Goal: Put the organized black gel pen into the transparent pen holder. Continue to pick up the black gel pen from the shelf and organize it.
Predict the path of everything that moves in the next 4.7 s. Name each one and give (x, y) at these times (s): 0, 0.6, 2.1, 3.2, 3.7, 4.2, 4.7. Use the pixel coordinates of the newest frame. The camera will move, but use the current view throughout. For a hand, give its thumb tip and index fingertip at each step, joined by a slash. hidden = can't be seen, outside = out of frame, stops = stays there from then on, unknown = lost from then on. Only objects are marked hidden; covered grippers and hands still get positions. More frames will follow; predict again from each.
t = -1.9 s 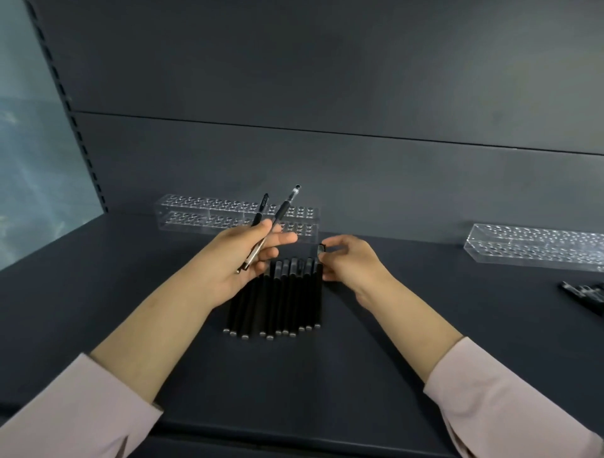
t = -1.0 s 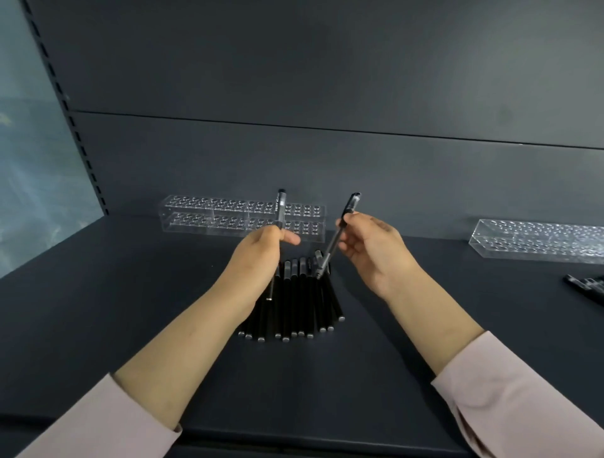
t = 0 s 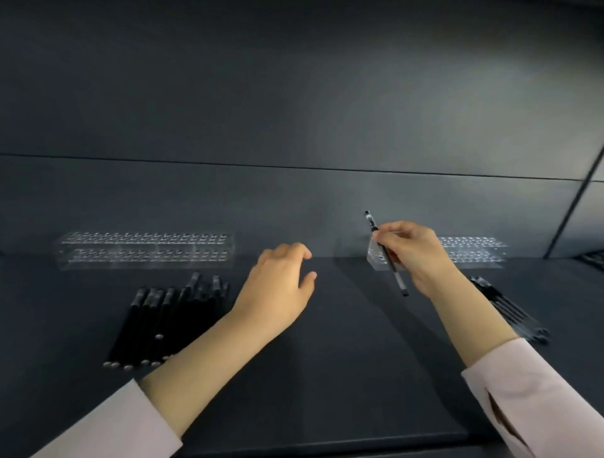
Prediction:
clear-barrel gel pen with black grip: (386, 253) (518, 303) hidden hidden hidden hidden hidden
left hand: (315, 265)/(310, 248) (457, 301)/(444, 286) outside outside outside outside outside
right hand: (372, 233)/(374, 232) (500, 285)/(503, 286) outside outside outside outside outside

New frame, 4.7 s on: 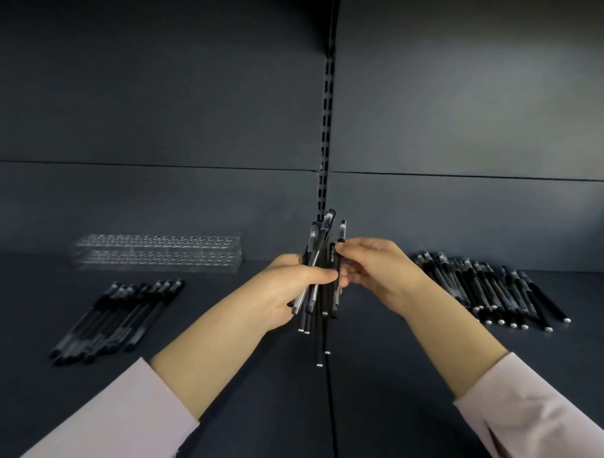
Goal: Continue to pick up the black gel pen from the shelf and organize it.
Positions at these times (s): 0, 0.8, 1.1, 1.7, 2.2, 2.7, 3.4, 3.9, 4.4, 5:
bunch of black gel pens: (317, 279) (80, 281) (78, 283) outside outside outside outside outside outside outside
clear-barrel gel pen with black grip: (339, 267) (189, 304) (180, 314) hidden hidden hidden hidden hidden hidden hidden
left hand: (337, 277)/(342, 272) (96, 272)/(110, 272) (93, 271)/(109, 269) outside outside outside outside outside outside outside
right hand: (335, 247)/(329, 256) (179, 283)/(197, 264) (168, 285)/(183, 281) outside outside outside outside outside outside outside

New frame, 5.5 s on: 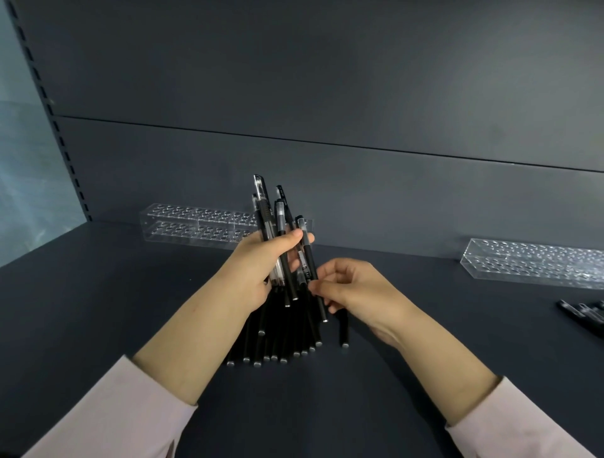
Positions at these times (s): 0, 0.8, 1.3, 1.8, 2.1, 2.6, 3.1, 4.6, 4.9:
bunch of black gel pens: (278, 243) (274, 244) (304, 238) (484, 260) (557, 281) (571, 284) (578, 281) (272, 250) (282, 255)
black gel pen: (312, 269) (332, 311) (339, 312) (339, 312) (339, 312) (339, 312) (339, 312) hidden hidden
clear-barrel gel pen with black grip: hidden (298, 242) (334, 227) (549, 246) outside outside hidden hidden hidden
black gel pen: hidden hidden hidden (507, 277) (585, 294) outside outside (329, 310) (324, 317)
black gel pen: hidden hidden hidden hidden hidden hidden hidden (278, 261) (290, 267)
left hand: (301, 231)/(306, 231) (299, 238)/(300, 237) (332, 230)/(333, 227) (515, 252)/(512, 255) (585, 265)/(587, 272) (600, 277)/(599, 278) outside (289, 235)/(308, 237) (298, 241)/(309, 242)
right hand: (307, 287)/(310, 282) (329, 317)/(326, 280) (336, 263)/(334, 268) (569, 297)/(566, 293) outside outside outside (326, 300)/(327, 291) (305, 280)/(298, 285)

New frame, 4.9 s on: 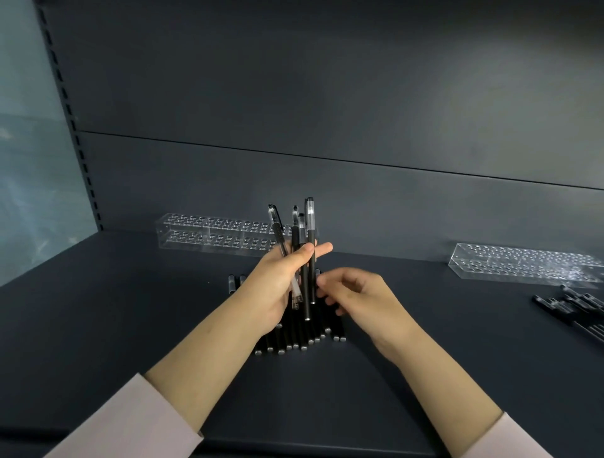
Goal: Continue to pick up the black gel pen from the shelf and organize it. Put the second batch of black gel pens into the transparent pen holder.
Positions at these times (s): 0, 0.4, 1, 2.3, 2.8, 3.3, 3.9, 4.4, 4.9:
bunch of black gel pens: (297, 257) (294, 258) (281, 253) (291, 252) hidden hidden hidden hidden hidden
black gel pen: (311, 250) (325, 253) (344, 307) (344, 309) hidden hidden hidden hidden hidden
black gel pen: (305, 267) (305, 266) (294, 262) (351, 309) hidden hidden hidden hidden hidden
clear-barrel gel pen with black grip: hidden hidden hidden (302, 255) (500, 247) outside outside hidden hidden
clear-barrel gel pen with black grip: hidden hidden hidden (286, 251) (421, 265) (571, 325) (589, 336) hidden hidden
left hand: (313, 244)/(321, 245) (313, 241)/(321, 240) (297, 240)/(310, 241) (308, 243)/(319, 246) (418, 251)/(422, 273) (567, 309)/(557, 322) (597, 301)/(569, 305) outside outside
right hand: (320, 278)/(314, 282) (327, 284)/(325, 284) (343, 309)/(343, 298) (346, 281)/(342, 288) (513, 281)/(508, 282) outside outside outside outside

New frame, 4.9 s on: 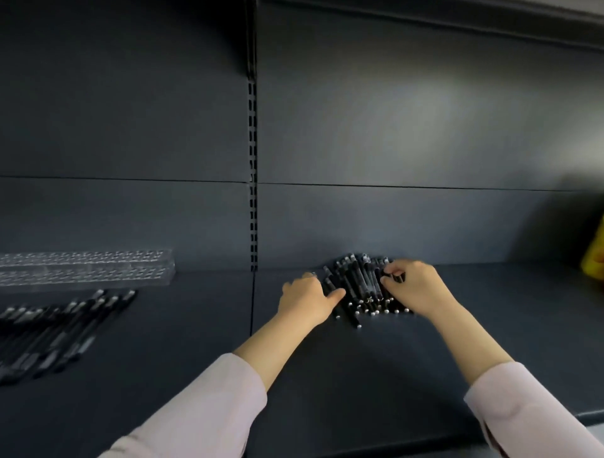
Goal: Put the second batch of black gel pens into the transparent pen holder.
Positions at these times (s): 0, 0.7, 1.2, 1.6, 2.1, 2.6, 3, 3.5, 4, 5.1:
bunch of black gel pens: (335, 291) (352, 288) (352, 278) (334, 280) (229, 291) outside outside outside outside outside
black gel pen: hidden hidden hidden hidden (255, 276) (10, 300) outside outside outside outside
left hand: (344, 286)/(306, 280) (379, 277)/(344, 271) (362, 277)/(354, 275) (347, 279)/(334, 277) (249, 284)/(249, 286) outside outside outside outside outside
right hand: (383, 279)/(383, 273) (397, 265)/(388, 266) (398, 266)/(394, 275) (384, 259)/(377, 259) (259, 263)/(259, 264) (40, 281)/(92, 250) outside outside outside outside

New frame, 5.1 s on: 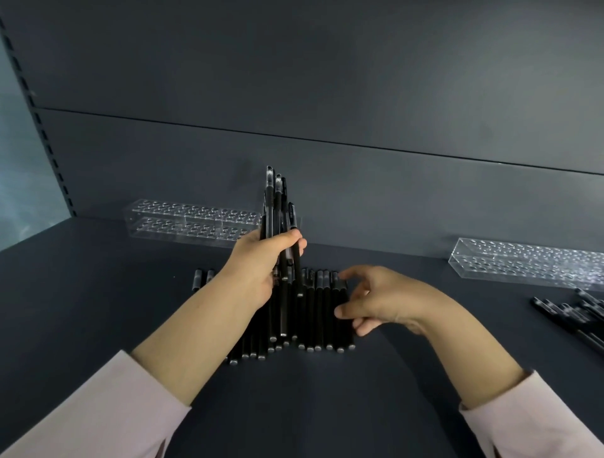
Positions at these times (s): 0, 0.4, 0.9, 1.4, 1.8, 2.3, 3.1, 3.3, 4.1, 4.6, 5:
bunch of black gel pens: (279, 241) (282, 237) (276, 236) (285, 235) (334, 245) (466, 260) (520, 271) (507, 268) (293, 223) (252, 217) (269, 233)
black gel pen: (295, 249) (303, 243) (352, 262) (355, 310) (357, 316) hidden hidden hidden hidden hidden hidden
clear-barrel gel pen with black grip: hidden hidden (291, 227) (302, 221) (364, 239) (558, 256) outside outside hidden hidden hidden
black gel pen: hidden hidden hidden hidden (317, 314) (494, 333) (586, 332) (584, 326) (375, 280) (316, 302) (314, 308)
left hand: (300, 231)/(301, 230) (307, 225)/(309, 227) (297, 229)/(303, 226) (307, 229)/(311, 228) (359, 253)/(364, 253) (494, 261)/(486, 261) (547, 275)/(540, 272) (538, 273)/(528, 270) (317, 221)/(319, 220) (274, 222)/(283, 220) (289, 233)/(298, 237)
right hand: (334, 310)/(336, 273) (322, 261)/(321, 268) (344, 283)/(346, 265) (347, 329)/(341, 289) (366, 233)/(357, 245) (555, 246)/(558, 232) outside/(591, 300) outside (365, 271)/(365, 244) (306, 288)/(310, 274) (317, 249)/(312, 262)

